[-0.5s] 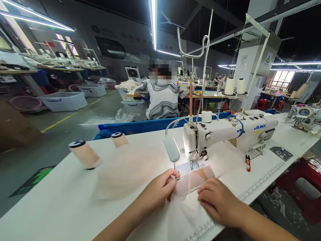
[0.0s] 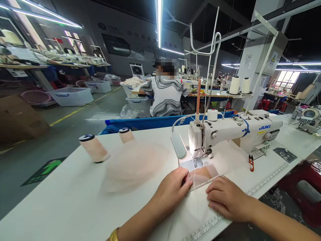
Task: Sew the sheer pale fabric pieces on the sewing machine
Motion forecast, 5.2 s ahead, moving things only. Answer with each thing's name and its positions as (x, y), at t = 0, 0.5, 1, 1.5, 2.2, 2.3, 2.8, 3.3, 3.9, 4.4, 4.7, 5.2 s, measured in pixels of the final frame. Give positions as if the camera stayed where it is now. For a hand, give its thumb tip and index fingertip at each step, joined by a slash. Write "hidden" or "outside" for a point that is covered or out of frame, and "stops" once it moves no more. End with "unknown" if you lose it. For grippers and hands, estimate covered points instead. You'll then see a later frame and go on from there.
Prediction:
sheer pale fabric piece: (197, 199) (198, 195) (201, 189) stops
left hand: (191, 181)/(184, 185) (192, 178)/(186, 184) (196, 175)/(185, 185) (194, 176)/(190, 183) (195, 177)/(188, 184) (195, 177)/(187, 184) (195, 176)/(188, 182) (195, 176)/(191, 179) (197, 173)/(191, 185) stops
right hand: (210, 203)/(209, 206) (195, 178)/(195, 179) (197, 177)/(198, 178) (195, 178)/(197, 178) (197, 178)/(199, 179) (198, 178)/(199, 180) (196, 179)/(194, 175) (196, 178)/(197, 177) (197, 176)/(198, 176) (193, 181)/(198, 178) (196, 179)/(198, 177) (195, 179)/(197, 176)

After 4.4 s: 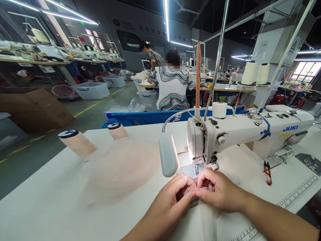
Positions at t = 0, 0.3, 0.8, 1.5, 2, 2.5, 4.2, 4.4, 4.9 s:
sheer pale fabric piece: (204, 210) (205, 209) (205, 209) (205, 209) (203, 212) (205, 205) (197, 187) (196, 179) (196, 180)
left hand: (199, 186)/(193, 199) (197, 188)/(191, 201) (198, 188)/(192, 200) (200, 189)/(193, 198) (195, 190)/(185, 205) (192, 190)/(197, 198) unknown
right hand: (193, 196)/(200, 191) (197, 193)/(200, 189) (195, 194)/(199, 189) (198, 189)/(200, 189) (201, 189)/(200, 187) (205, 185)/(203, 190) (204, 183)/(203, 190) (205, 174)/(201, 181) (206, 172)/(203, 182)

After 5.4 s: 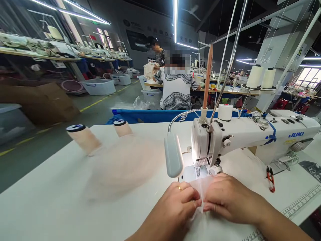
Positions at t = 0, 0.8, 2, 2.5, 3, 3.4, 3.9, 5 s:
sheer pale fabric piece: (202, 201) (199, 194) (199, 185) (199, 185) (196, 179) (194, 176) (201, 194) (199, 190)
left hand: (189, 204)/(202, 210) (182, 192)/(195, 193) (185, 189)/(198, 193) (186, 189)/(197, 196) (191, 181)/(194, 188) (187, 184)/(189, 179) (191, 194)/(195, 202) (189, 185)/(198, 188)
right hand: (201, 207)/(211, 212) (197, 207)/(205, 196) (203, 196)/(208, 199) (205, 191)/(206, 194) (207, 184)/(204, 185) (208, 182)/(202, 179) (212, 193)/(205, 198) (213, 188)/(202, 194)

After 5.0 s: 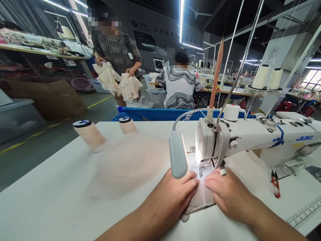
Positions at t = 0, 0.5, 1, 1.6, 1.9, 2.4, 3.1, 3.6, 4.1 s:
sheer pale fabric piece: (202, 191) (203, 189) (202, 185) (198, 176) (196, 175) (193, 183) (192, 216) (197, 207) (197, 204)
right hand: (216, 190)/(205, 195) (215, 193)/(208, 198) (213, 192)/(208, 198) (216, 185)/(202, 179) (215, 183)/(202, 178) (212, 188)/(198, 189) (204, 211)/(196, 223) (200, 201)/(204, 204) (207, 195)/(206, 196)

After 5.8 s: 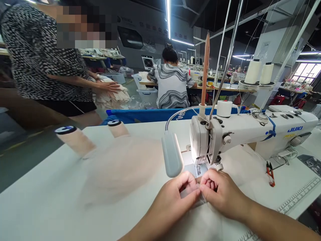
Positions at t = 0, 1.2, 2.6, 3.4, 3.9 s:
sheer pale fabric piece: (200, 204) (200, 191) (195, 182) (200, 187) (200, 186)
right hand: (203, 189)/(205, 193) (209, 182)/(203, 187) (205, 179)/(203, 184) (210, 185)/(210, 194) (212, 185)/(210, 194)

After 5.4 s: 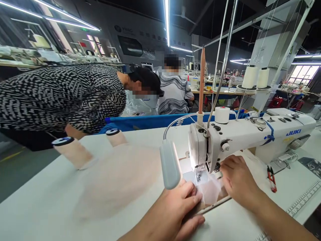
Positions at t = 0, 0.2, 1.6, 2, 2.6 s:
sheer pale fabric piece: (208, 191) (203, 193) (196, 180) (192, 180) (189, 172)
left hand: (198, 214)/(196, 211) (198, 211)/(198, 211) (191, 189)/(197, 189) (189, 167)/(187, 170) unknown
right hand: (224, 178)/(219, 183) (215, 194)/(208, 199) (215, 191)/(203, 195) (213, 187)/(200, 186) (213, 183)/(201, 184)

